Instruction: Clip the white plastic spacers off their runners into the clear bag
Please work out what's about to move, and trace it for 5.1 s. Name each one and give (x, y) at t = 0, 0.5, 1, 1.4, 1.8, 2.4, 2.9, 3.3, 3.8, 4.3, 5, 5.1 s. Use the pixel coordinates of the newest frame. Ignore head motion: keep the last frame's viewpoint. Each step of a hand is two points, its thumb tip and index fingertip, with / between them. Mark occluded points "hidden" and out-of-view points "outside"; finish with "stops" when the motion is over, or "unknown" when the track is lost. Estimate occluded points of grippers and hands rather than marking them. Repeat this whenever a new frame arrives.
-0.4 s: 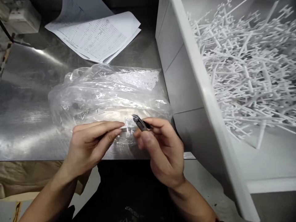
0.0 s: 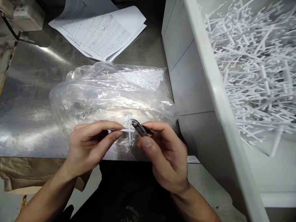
metal nail clipper: (140, 128) (138, 127) (136, 124) (139, 116) (132, 117) (132, 119) (132, 119) (131, 119) (131, 123) (128, 126) stops
white plastic spacer runner: (129, 131) (132, 132) (135, 130) (133, 120) (125, 126) (126, 128) (124, 128) (127, 129) (119, 117) (118, 114) (122, 109) (121, 109)
left hand: (121, 131)/(124, 128) (122, 132)/(130, 132) (119, 133)/(131, 133) (116, 123)/(125, 125) (110, 126)/(116, 126) (112, 128)/(118, 128) (112, 127)/(119, 128) (115, 128)/(121, 129) (110, 118)/(110, 117) (108, 116)/(108, 114) (111, 111)/(115, 110) (111, 111)/(115, 110)
right hand: (143, 136)/(140, 128) (143, 136)/(140, 128) (139, 128)/(138, 127) (140, 115)/(143, 119) (134, 120)/(136, 119) (134, 123)/(136, 121) (133, 122)/(135, 121) (133, 123)/(134, 123) (134, 125)/(134, 127) (129, 128)/(130, 130) stops

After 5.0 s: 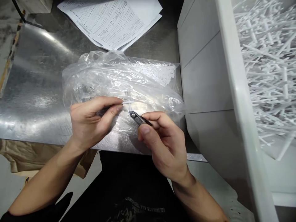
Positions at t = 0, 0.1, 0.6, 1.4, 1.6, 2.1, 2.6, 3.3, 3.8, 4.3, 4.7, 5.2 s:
metal nail clipper: (138, 119) (138, 119) (138, 119) (140, 115) (146, 114) (150, 116) (148, 117) (145, 114) (144, 118) (144, 118) (144, 118) (149, 117)
white plastic spacer runner: (129, 103) (128, 103) (129, 104) (130, 104) (124, 103) (131, 122) (130, 123) (134, 122) (134, 123) (135, 124) (136, 124) (129, 113)
left hand: (120, 103)/(124, 102) (120, 103)/(125, 103) (120, 105)/(126, 103) (123, 106)/(127, 104) (120, 105)/(123, 102) (125, 121)/(135, 119) (123, 122)/(134, 120) (125, 122)/(135, 120) (126, 122)/(136, 122) (126, 124)/(134, 123) (126, 125)/(133, 123) (122, 115)/(127, 115)
right hand: (140, 122)/(140, 120) (140, 122)/(139, 122) (141, 123)/(139, 122) (143, 117)/(144, 120) (147, 117)/(148, 117) (151, 119)/(151, 119) (150, 121)/(148, 120) (148, 116)/(148, 120) (148, 123)/(146, 121) (148, 122)/(146, 121) (147, 122)/(146, 120) (150, 121)/(150, 120)

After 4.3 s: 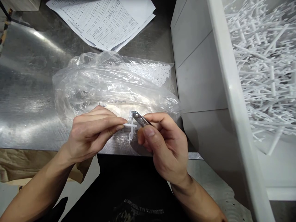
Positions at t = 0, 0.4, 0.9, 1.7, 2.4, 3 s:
metal nail clipper: (141, 120) (140, 120) (146, 119) (136, 125) stops
white plastic spacer runner: (132, 126) (132, 126) (125, 115) (122, 114) (126, 108) (126, 108)
left hand: (123, 126)/(130, 125) (122, 127)/(129, 125) (118, 117)/(123, 117) (112, 113)/(121, 112) (117, 110)/(128, 107) (115, 109)/(126, 108)
right hand: (144, 123)/(142, 123) (143, 124)/(142, 122) (147, 122)/(146, 121) (136, 129)/(137, 129) (138, 130)/(139, 127) (138, 128)/(139, 126)

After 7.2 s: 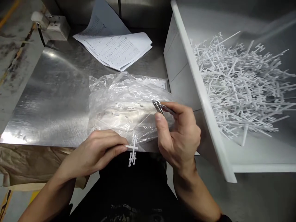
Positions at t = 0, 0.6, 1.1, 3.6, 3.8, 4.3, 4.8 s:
metal nail clipper: (159, 107) (157, 97) (161, 98) (120, 113) (123, 103) (122, 106) (147, 89)
white plastic spacer runner: (134, 149) (137, 131) (131, 134) (88, 197) (118, 124) (114, 129) (131, 111)
clear plastic bag: (129, 108) (129, 103) (130, 103) (112, 106) (117, 102) (119, 98) (128, 89)
left hand: (127, 144)/(130, 149) (128, 132)/(131, 133) (119, 137)/(122, 138) (80, 184)/(83, 169) (108, 133)/(112, 135) (101, 136)/(104, 137) (123, 115)/(125, 116)
right hand: (154, 115)/(157, 107) (152, 100)/(155, 98) (154, 106)/(156, 99) (116, 116)/(118, 116) (120, 105)/(122, 103) (118, 109)/(120, 106) (139, 92)/(138, 92)

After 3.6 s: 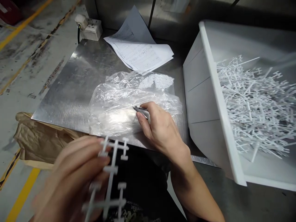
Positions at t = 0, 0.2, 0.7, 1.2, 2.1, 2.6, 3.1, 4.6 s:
metal nail clipper: (141, 110) (147, 102) (148, 104) (170, 93) (162, 116) (164, 116) (166, 115) (167, 116)
white plastic spacer runner: (111, 176) (135, 121) (133, 124) (148, 111) (152, 122) (154, 122) (158, 122) (159, 120)
clear plastic bag: (133, 104) (139, 100) (144, 97) (151, 90) (152, 95) stops
left hand: (105, 164)/(120, 148) (128, 126)/(131, 128) (124, 127)/(126, 129) (141, 113)/(142, 115) (146, 122)/(149, 121) (147, 122)/(153, 121) (150, 121)/(154, 122) (152, 120)/(156, 122)
right hand: (138, 112)/(138, 113) (144, 103)/(145, 101) (144, 106)/(145, 104) (163, 95)/(161, 94) (162, 118)/(162, 117) (165, 118)/(163, 117) (165, 119)/(166, 115) (167, 117)/(167, 117)

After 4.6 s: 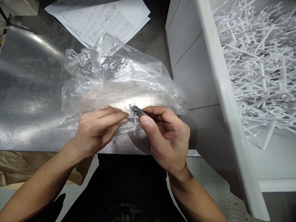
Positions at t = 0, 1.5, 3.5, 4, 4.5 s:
metal nail clipper: (139, 112) (149, 111) (139, 114) (143, 113) (142, 112)
white plastic spacer runner: (135, 118) (133, 116) (128, 111) (131, 116) (132, 122)
left hand: (127, 119)/(131, 121) (121, 112)/(124, 116) (120, 107)/(122, 110) (122, 118)/(127, 121) (123, 123)/(129, 124)
right hand: (139, 115)/(140, 113) (147, 113)/(148, 115) (139, 116)/(140, 115) (143, 116)/(145, 112) (143, 115)/(144, 112)

